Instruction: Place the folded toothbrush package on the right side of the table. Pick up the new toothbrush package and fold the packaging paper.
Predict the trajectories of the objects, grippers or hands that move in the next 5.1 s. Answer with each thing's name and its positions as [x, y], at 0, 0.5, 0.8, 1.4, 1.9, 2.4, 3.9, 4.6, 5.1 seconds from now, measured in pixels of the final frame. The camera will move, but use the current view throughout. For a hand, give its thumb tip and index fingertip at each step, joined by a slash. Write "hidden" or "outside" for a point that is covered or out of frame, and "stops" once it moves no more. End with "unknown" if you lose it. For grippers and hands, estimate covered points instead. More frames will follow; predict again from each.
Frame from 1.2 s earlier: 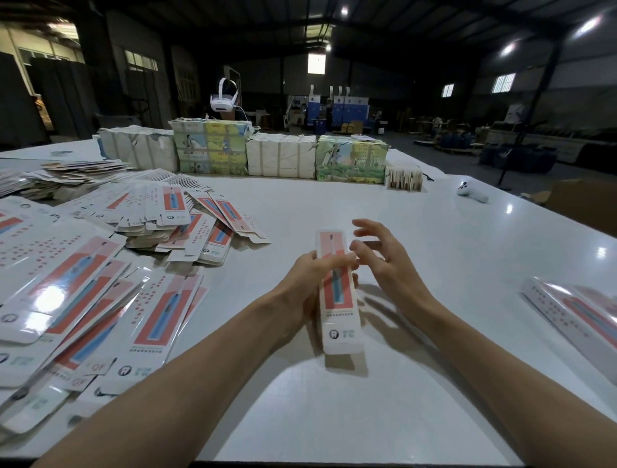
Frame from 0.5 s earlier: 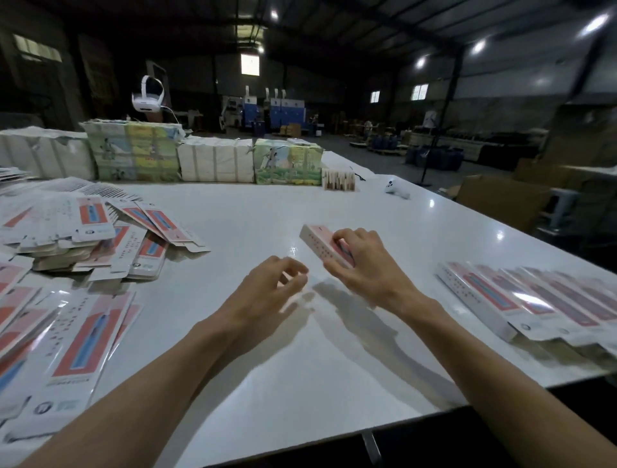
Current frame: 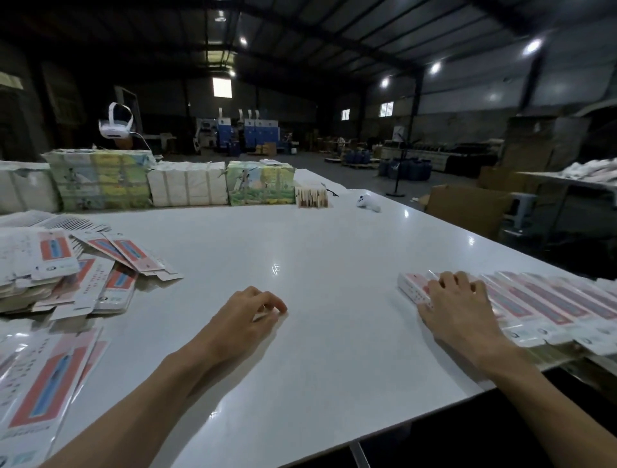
red and white toothbrush package: outside outside outside outside outside [191, 289] [247, 307] [256, 304] [256, 317]
left hand: [276, 310]/[287, 310] [275, 310]/[286, 308] [267, 314]/[272, 313] outside outside [220, 270]/[221, 272] [246, 258]/[271, 288] [238, 256]/[242, 247] [283, 299]/[253, 258]
right hand: [422, 300]/[430, 285] [326, 271]/[334, 261] [273, 282]/[271, 288] [274, 290]/[268, 299] [271, 291]/[267, 299] [278, 282]/[268, 289] [263, 259]/[263, 243] [264, 257]/[263, 244] [267, 265]/[265, 266]

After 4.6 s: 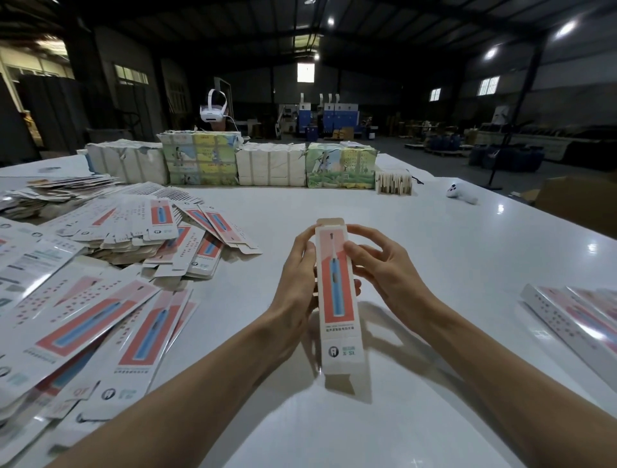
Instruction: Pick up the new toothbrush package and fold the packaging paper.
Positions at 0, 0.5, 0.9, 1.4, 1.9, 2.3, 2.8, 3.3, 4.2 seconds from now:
red and white toothbrush package: [336, 291] [334, 305] [335, 309] [334, 313] [342, 313] [337, 317] [329, 310] [333, 312] [330, 265]
left hand: [318, 238]/[322, 229] [362, 290]/[332, 242] [367, 298]/[345, 249] [369, 302]/[349, 251] [374, 302]/[349, 247] [372, 301]/[350, 240] [362, 291]/[336, 245] [364, 294]/[332, 244] [319, 233]/[338, 248]
right hand: [347, 242]/[345, 228] [348, 250]/[345, 252] [360, 250]/[351, 243] [365, 241]/[354, 248] [367, 247]/[356, 246] [371, 251]/[354, 251] [352, 250]/[348, 248] [357, 251]/[351, 253] [324, 283]/[330, 253]

